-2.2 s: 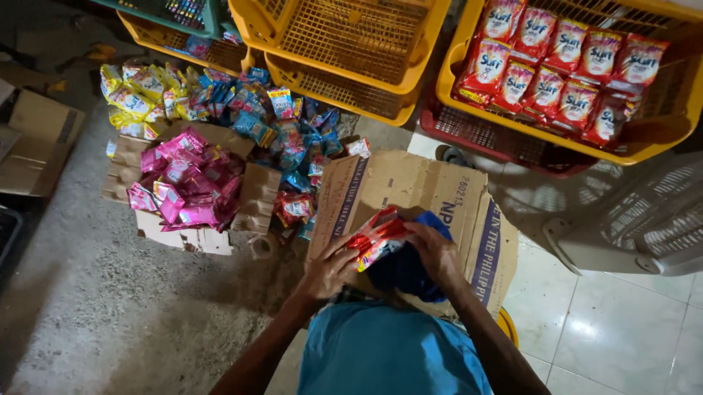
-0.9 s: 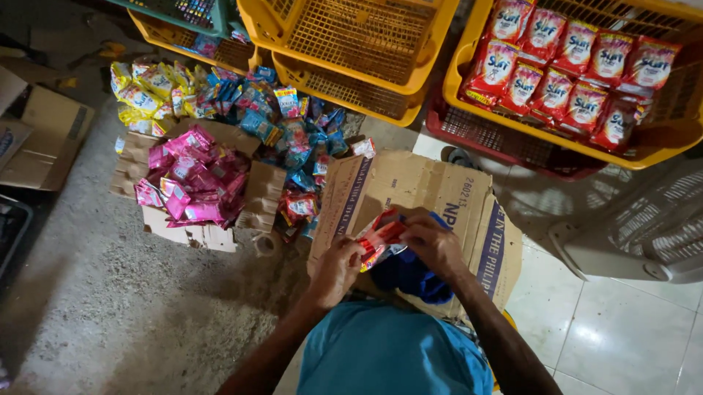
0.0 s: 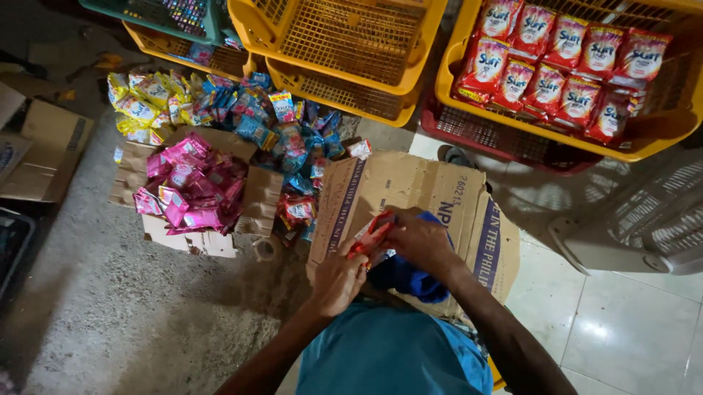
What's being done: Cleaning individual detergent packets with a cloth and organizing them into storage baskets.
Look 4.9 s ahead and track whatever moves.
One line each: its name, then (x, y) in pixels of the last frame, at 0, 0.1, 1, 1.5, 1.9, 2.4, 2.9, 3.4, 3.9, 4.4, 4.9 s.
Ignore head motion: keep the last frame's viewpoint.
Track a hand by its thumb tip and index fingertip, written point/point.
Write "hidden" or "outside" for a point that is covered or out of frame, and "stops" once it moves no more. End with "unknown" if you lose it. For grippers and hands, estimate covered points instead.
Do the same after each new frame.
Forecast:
left hand: (365, 268)/(364, 264) (364, 267)/(359, 263) (356, 268)/(351, 267) (351, 271)/(350, 271) (359, 265)/(349, 260) (352, 248)/(345, 242) (346, 223)/(342, 223) (345, 209)/(341, 211) (354, 228)/(342, 213) (360, 228)/(354, 227) (344, 219)/(341, 227)
right hand: (386, 241)/(389, 236) (383, 244)/(385, 240) (393, 246)/(396, 244) (395, 248)/(399, 242) (392, 241)/(393, 230) (384, 233)/(385, 219) (387, 214)/(388, 212) (391, 216)/(394, 216) (389, 212)/(392, 209) (385, 213)/(390, 212) (392, 206)/(394, 212)

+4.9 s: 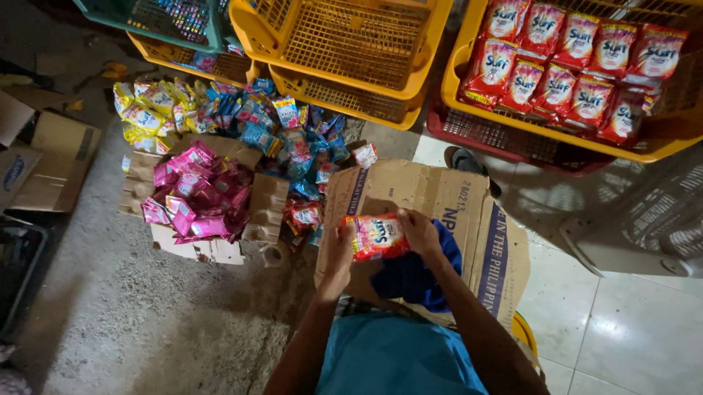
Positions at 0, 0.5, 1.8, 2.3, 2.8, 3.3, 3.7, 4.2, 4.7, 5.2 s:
bundle of red Surf detergent packets: (377, 236) (381, 231) (345, 255) (357, 258) (356, 240) (365, 237) (368, 224) (375, 216) (367, 183) (326, 170)
dark blue cloth: (417, 273) (417, 273) (417, 266) (437, 267) (395, 233) (404, 264) (422, 256) (405, 246) (411, 240) (374, 211)
left hand: (351, 225)/(348, 231) (349, 218)/(349, 218) (318, 230)/(341, 228) (343, 233)/(342, 221) (353, 230)/(361, 242) (355, 214)/(370, 215) (343, 202)/(356, 198) (375, 213)/(384, 214) (343, 161)/(358, 152) (318, 167)/(319, 153)
right hand: (399, 210)/(401, 215) (413, 211)/(410, 205) (425, 232)/(425, 224) (480, 230)/(462, 229) (361, 268)/(361, 224) (392, 241)/(397, 207) (445, 241)/(448, 209) (407, 196)/(395, 174) (431, 220)/(422, 229) (373, 198)/(375, 215)

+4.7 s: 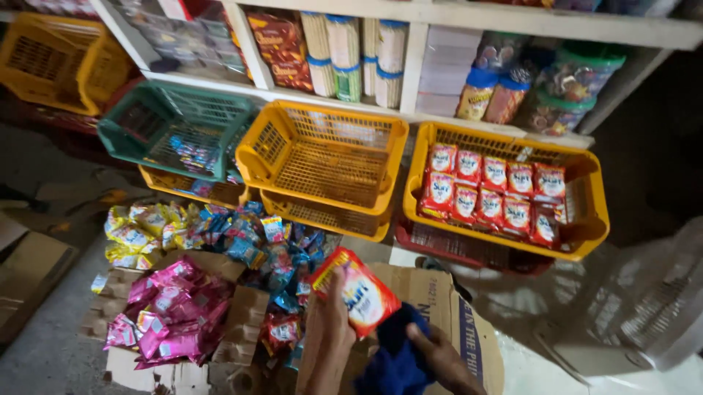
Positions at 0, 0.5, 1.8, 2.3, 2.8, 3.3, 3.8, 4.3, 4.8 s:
bundle of red Surf detergent packets: (357, 292) (325, 278) (348, 305) (354, 320) (346, 321) (347, 324) (369, 322) (381, 332) (368, 359)
dark blue cloth: (398, 353) (362, 322) (382, 322) (390, 324) (397, 337) (408, 343) (407, 350) (409, 369) (413, 354)
left hand: (338, 273)/(349, 267) (319, 274)/(320, 265) (350, 314)/(348, 290) (342, 314)/(348, 294) (325, 318)/(342, 288) (363, 337)/(342, 298) (388, 351)/(366, 309) (386, 348)/(373, 315) (370, 359)/(362, 318)
right hand: (414, 329)/(407, 341) (362, 305)/(364, 324) (372, 291)/(371, 281) (388, 300)/(383, 308) (394, 348)/(392, 325) (413, 337)/(413, 354) (408, 341)/(408, 320) (415, 336)/(394, 342) (406, 332)/(401, 329)

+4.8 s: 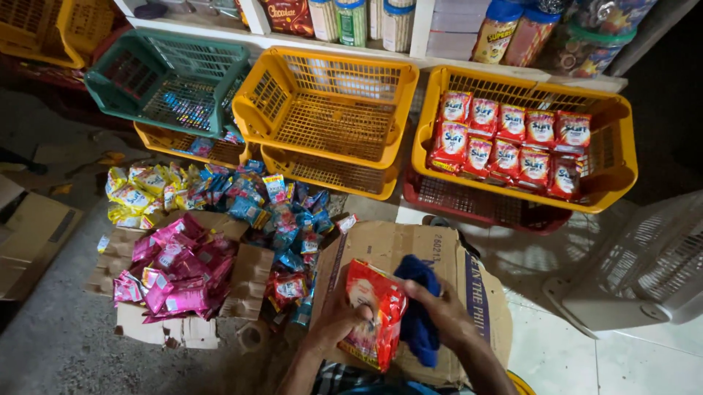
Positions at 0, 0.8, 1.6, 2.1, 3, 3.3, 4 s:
bundle of red Surf detergent packets: (372, 314) (370, 331) (363, 335) (374, 341) (381, 296) (385, 303) (363, 298)
dark blue cloth: (418, 308) (387, 279) (398, 324) (412, 327) (416, 294) (413, 300) (430, 307)
left hand: (374, 313)/(366, 274) (365, 311)/(386, 294) (385, 341)/(395, 285) (377, 327)/(397, 286) (388, 295)/(382, 279) (397, 311)/(368, 257) (343, 281)/(355, 285)
right hand: (411, 287)/(406, 285) (406, 279)/(386, 283) (410, 320)/(394, 310) (429, 313)/(421, 326) (407, 325)/(437, 268) (410, 271)/(405, 283) (467, 277)/(453, 274)

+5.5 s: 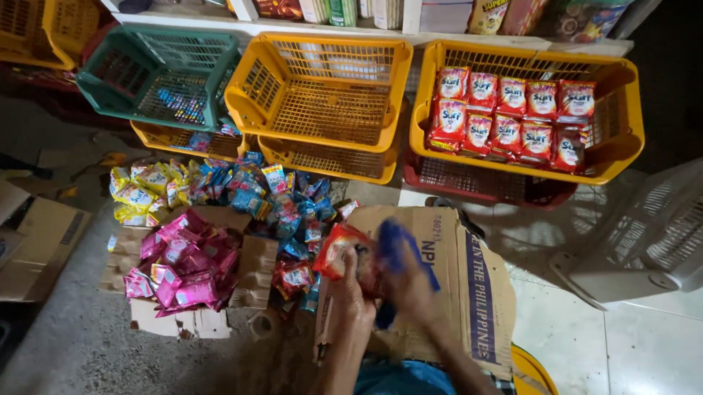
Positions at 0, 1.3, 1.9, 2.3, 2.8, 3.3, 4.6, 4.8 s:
bundle of red Surf detergent packets: (347, 260) (350, 266) (357, 269) (356, 277) (368, 299) (367, 299) (358, 284) (376, 287)
dark blue cloth: (398, 263) (394, 305) (399, 304) (410, 322) (419, 305) (427, 299) (399, 298) (392, 323)
left hand: (349, 255)/(349, 249) (326, 260)/(364, 253) (333, 263)/(367, 242) (325, 266)/(358, 246) (334, 322)/(347, 280) (338, 279)/(373, 269) (339, 268)/(351, 279) (370, 274)/(369, 268)
right hand: (384, 266)/(395, 229) (401, 314)/(394, 309) (414, 298)/(397, 281) (412, 306)/(398, 301) (396, 318)/(377, 274) (451, 279)/(431, 288) (410, 286)/(413, 261) (403, 273)/(400, 261)

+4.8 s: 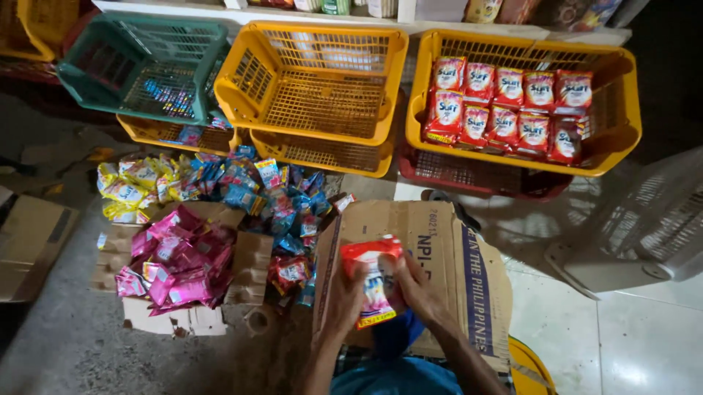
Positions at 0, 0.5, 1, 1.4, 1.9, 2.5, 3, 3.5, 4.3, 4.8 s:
bundle of red Surf detergent packets: (372, 280) (388, 256) (388, 264) (413, 256) (422, 230) (400, 248) (367, 287) (376, 290) (372, 293) (370, 298)
left hand: (366, 267)/(364, 260) (395, 287)/(366, 258) (380, 259)/(377, 248) (406, 208)/(408, 190) (412, 234)/(407, 221) (382, 255)/(374, 240) (352, 289)/(343, 278) (354, 272)/(352, 269) (350, 262)/(347, 274) (344, 266)/(346, 277)
right hand: (399, 264)/(396, 253) (419, 246)/(425, 237) (434, 255)/(443, 215) (414, 269)/(419, 242) (459, 206)/(440, 196) (426, 218)/(413, 219) (389, 277)/(389, 262) (394, 265)/(393, 263) (389, 264)/(392, 267) (394, 276)/(394, 273)

